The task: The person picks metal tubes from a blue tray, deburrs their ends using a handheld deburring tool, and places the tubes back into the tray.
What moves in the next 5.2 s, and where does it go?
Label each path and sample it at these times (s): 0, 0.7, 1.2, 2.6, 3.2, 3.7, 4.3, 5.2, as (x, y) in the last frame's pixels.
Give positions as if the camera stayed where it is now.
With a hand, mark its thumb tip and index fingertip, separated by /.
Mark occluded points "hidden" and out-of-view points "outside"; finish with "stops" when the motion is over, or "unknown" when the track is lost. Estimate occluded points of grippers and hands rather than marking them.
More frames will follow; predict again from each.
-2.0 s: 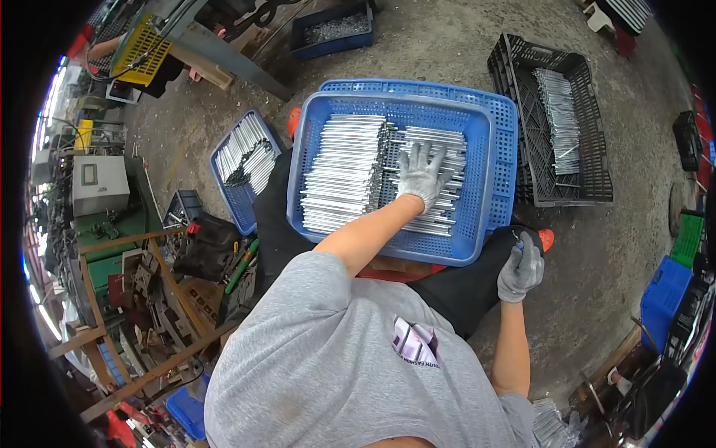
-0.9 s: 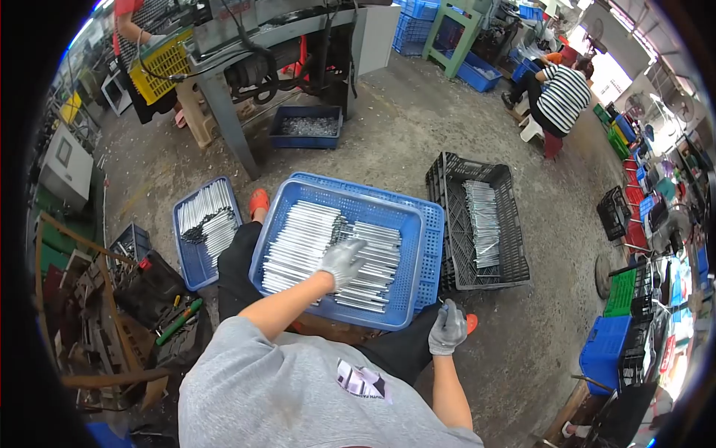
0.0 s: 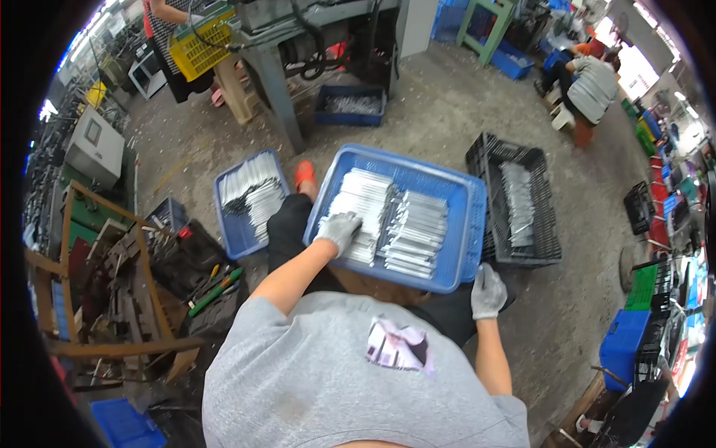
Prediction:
blue-handled deburring tool: (481, 272) (393, 273) (385, 280) (385, 286) (397, 278) (394, 284) (396, 277) (391, 284)
bunch of silver metal tubes: (340, 222) (339, 258) (345, 272) (350, 274) (342, 237) (336, 259) (348, 260) (351, 274)
left hand: (357, 230)/(357, 223) (361, 265)/(360, 262) (361, 283)/(363, 278) (366, 286)/(372, 277) (357, 244)/(362, 238) (345, 264)/(357, 254) (355, 268)/(368, 260) (363, 281)/(371, 276)
right hand: (481, 269)/(484, 266) (395, 278)/(399, 271) (387, 283)/(391, 282) (390, 288)/(388, 291) (399, 279)/(397, 283) (397, 284)/(394, 287) (397, 280)/(398, 280) (393, 290)/(396, 287)

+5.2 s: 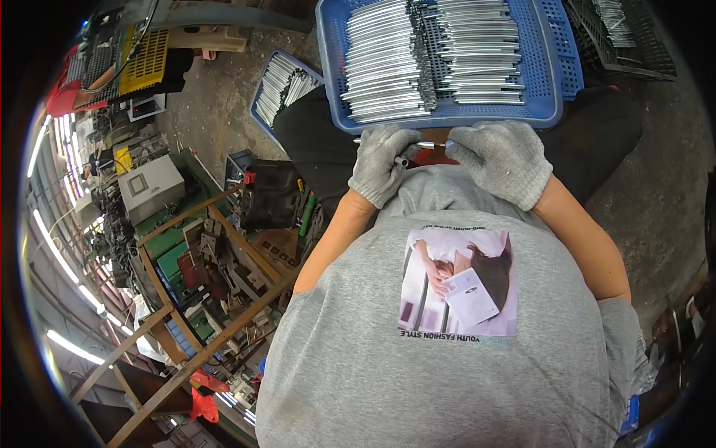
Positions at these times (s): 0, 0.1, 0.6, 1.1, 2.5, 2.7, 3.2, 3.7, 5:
blue-handled deburring tool: (449, 144) (450, 138) (447, 144) (445, 154) (448, 133) (445, 140) (442, 150) (440, 147) (441, 107)
bunch of silver metal tubes: (389, 147) (390, 149) (389, 150) (389, 151) (385, 132) (387, 137) (387, 144) (387, 144) (386, 120)
left hand: (410, 150)/(418, 138) (411, 152)/(420, 139) (415, 153)/(420, 139) (413, 153)/(418, 140) (399, 135)/(411, 120) (402, 143)/(413, 127) (400, 154)/(416, 133) (399, 154)/(417, 135) (399, 122)/(407, 107)
right hand: (453, 153)/(458, 145) (455, 146)/(461, 140) (454, 146)/(458, 143) (451, 157)/(456, 156) (449, 140)/(453, 136) (448, 146)/(454, 142) (446, 156)/(454, 153) (444, 150)/(450, 151) (447, 108)/(454, 111)

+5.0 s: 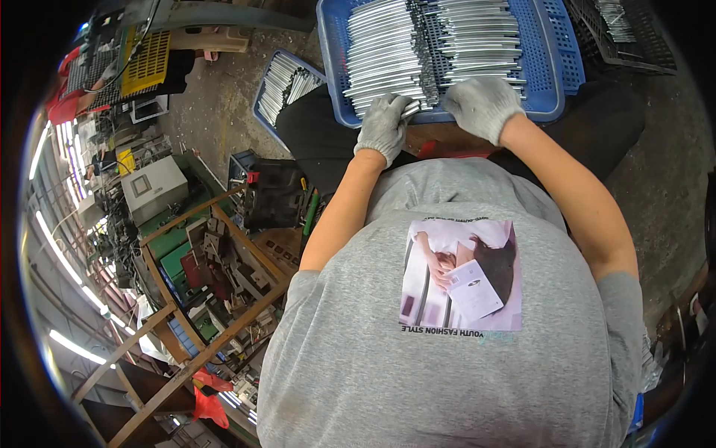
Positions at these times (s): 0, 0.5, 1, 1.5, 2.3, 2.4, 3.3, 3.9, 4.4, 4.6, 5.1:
blue-handled deburring tool: (443, 102) (438, 100) (434, 103) (430, 118) (440, 104) (440, 101) (425, 93) (425, 107) (424, 120) (433, 98) (434, 90)
left hand: (401, 117)/(409, 102) (403, 116)/(410, 102) (396, 122)/(406, 103) (393, 127)/(404, 110) (393, 115)/(400, 99) (395, 114)/(401, 98) (393, 116)/(398, 101) (387, 124)/(398, 107) (389, 126)/(399, 109) (390, 121)/(398, 104) (398, 107)/(401, 91)
right hand: (449, 102)/(456, 106) (438, 103)/(449, 102) (438, 103)/(445, 107) (436, 120)/(442, 120) (444, 106)/(450, 106) (443, 104)/(450, 105) (427, 98)/(434, 100) (431, 110)/(433, 111) (430, 117)/(434, 117) (433, 99)/(437, 99) (434, 93)/(443, 93)

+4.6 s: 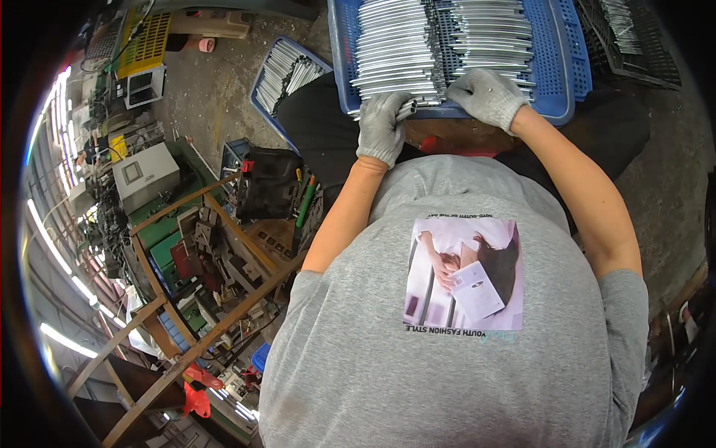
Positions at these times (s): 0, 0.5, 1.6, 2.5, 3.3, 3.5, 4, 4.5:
blue-handled deburring tool: (446, 94) (446, 86) (438, 90) (442, 107) (623, 110) (629, 112) (621, 103) (613, 98)
bunch of silver metal tubes: (385, 112) (390, 104) (383, 109) (381, 109) (502, 71) stops
left hand: (399, 114)/(410, 97) (408, 101)/(413, 84) (397, 113)/(413, 97) (396, 115)/(414, 99) (520, 84)/(521, 63) (494, 90)/(501, 71) (417, 117)/(419, 102) (410, 79)/(400, 58)
right hand: (447, 94)/(449, 95) (446, 89)/(454, 89) (442, 91)/(445, 92) (448, 110)/(453, 114) (620, 108)/(631, 101) (625, 109)/(634, 102) (619, 98)/(624, 90) (610, 94)/(614, 86)

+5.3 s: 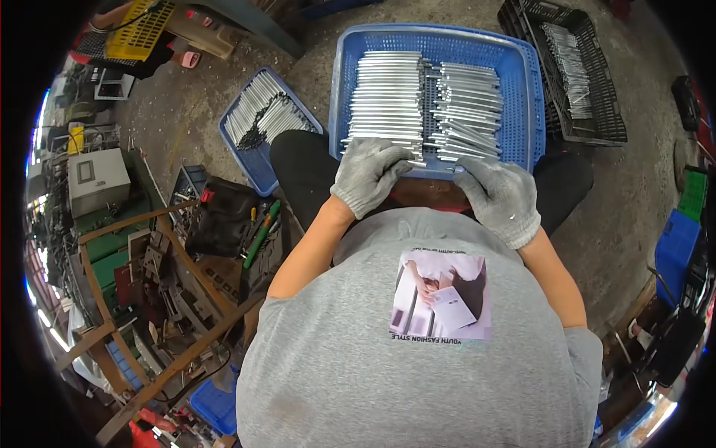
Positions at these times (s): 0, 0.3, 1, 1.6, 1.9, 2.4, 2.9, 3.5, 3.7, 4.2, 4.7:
blue-handled deburring tool: (458, 169) (452, 182) (446, 186) (439, 187) (449, 178) (448, 181) (445, 185) (442, 185) (436, 194) (435, 194) (440, 186)
bunch of silver metal tubes: (383, 156) (388, 171) (389, 179) (384, 177) (372, 151) (371, 145) (384, 170) (385, 177) (384, 178) (382, 182) (372, 161)
left hand: (406, 163)/(406, 157) (409, 179)/(409, 174) (415, 192)/(416, 180) (407, 186)/(408, 175) (396, 152)/(398, 137) (388, 144)/(398, 135) (399, 179)/(408, 169) (403, 185)/(411, 176) (404, 186)/(409, 178) (384, 192)/(406, 175) (384, 169)/(391, 154)
right hand: (464, 176)/(466, 165) (453, 188)/(460, 184) (448, 192)/(454, 191) (440, 192)/(442, 193) (448, 184)/(453, 177) (449, 186)/(454, 185) (447, 193)/(451, 188) (445, 192)/(448, 190) (440, 198)/(444, 196) (438, 204)/(436, 198) (441, 192)/(445, 191)

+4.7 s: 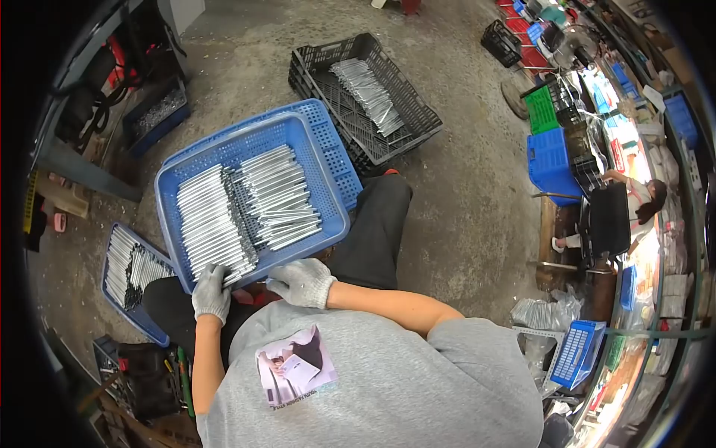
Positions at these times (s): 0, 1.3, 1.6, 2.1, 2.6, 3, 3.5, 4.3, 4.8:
blue-handled deburring tool: (268, 280) (264, 267) (255, 263) (253, 266) (250, 271) (251, 275) (252, 281) (252, 232) (242, 237)
bunch of silver metal tubes: (216, 284) (213, 282) (216, 281) (218, 285) (213, 289) (215, 294) (216, 295) (211, 260) (210, 259)
left hand: (227, 286)/(227, 271) (229, 282)/(223, 274) (223, 279)/(225, 270) (230, 282)/(229, 272) (223, 289)/(227, 273) (225, 293)/(229, 280) (227, 292)/(229, 281) (223, 256)/(224, 241) (221, 253)/(224, 240)
right hand: (271, 285)/(276, 281) (265, 273)/(272, 270) (258, 266)/(266, 263) (254, 268)/(263, 266) (252, 273)/(261, 271) (255, 276)/(262, 274) (256, 284)/(260, 279) (251, 233)/(259, 234) (243, 238)/(250, 238)

